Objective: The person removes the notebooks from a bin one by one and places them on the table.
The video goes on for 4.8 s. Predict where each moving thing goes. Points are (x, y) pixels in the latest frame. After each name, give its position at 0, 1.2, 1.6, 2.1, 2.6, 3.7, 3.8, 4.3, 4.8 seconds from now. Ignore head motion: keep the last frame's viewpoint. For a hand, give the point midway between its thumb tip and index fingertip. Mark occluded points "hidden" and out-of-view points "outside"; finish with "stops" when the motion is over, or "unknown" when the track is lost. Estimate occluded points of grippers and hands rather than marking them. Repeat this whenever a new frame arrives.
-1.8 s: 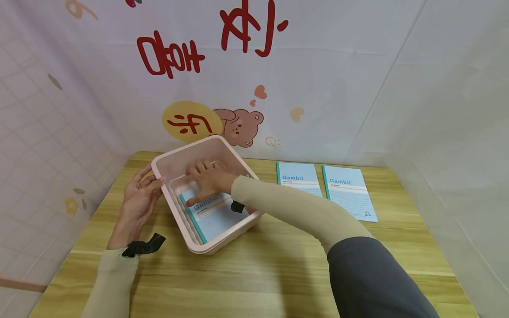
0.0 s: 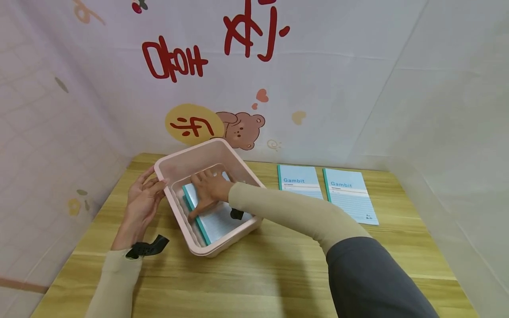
light blue Gambit notebook: (216, 207) (217, 196) (217, 187) (225, 170) (262, 150) (316, 191) (316, 196) (314, 219) (313, 239)
right hand: (191, 200) (181, 183) (180, 169) (188, 138) (231, 113) (295, 162) (295, 167) (293, 191) (288, 214)

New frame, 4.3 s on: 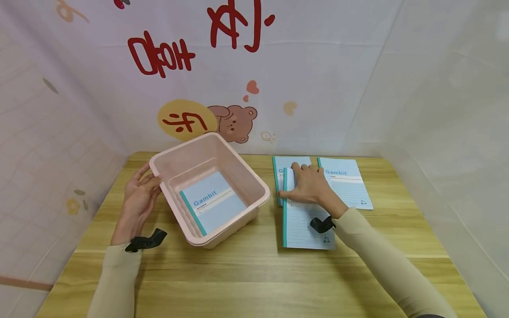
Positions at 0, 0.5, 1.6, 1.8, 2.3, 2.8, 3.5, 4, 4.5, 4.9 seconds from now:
light blue Gambit notebook: (308, 208) (307, 228) (309, 246) stops
right hand: (287, 182) (283, 205) (282, 212) (284, 200) (284, 173) (267, 157) (234, 147) (203, 154) (186, 166) (185, 177)

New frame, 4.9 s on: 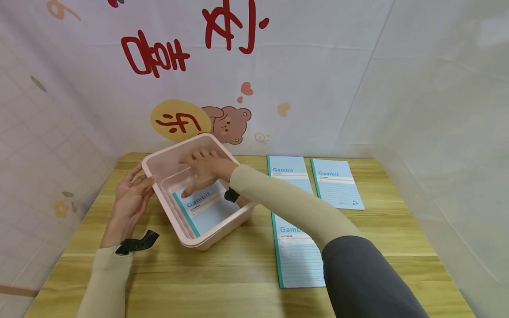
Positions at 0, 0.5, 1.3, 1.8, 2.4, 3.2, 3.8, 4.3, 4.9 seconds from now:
light blue Gambit notebook: (206, 205) (206, 205) (206, 205) (207, 205) (207, 200) (207, 191) (209, 179) (217, 164) (263, 146)
right hand: (178, 178) (177, 193) (182, 200) (179, 197) (177, 193) (173, 178) (172, 155) (179, 134) (230, 112)

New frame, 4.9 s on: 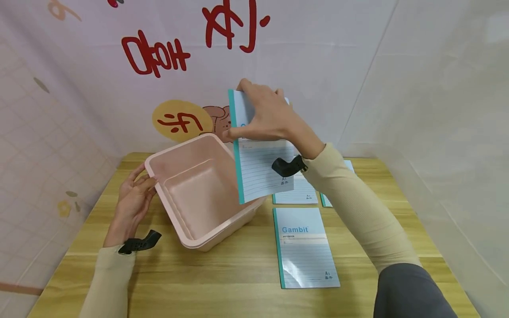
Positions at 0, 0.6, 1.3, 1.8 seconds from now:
light blue Gambit notebook: (263, 147) (319, 153) (354, 194) (361, 231)
right hand: (230, 112) (296, 123) (330, 167) (334, 203)

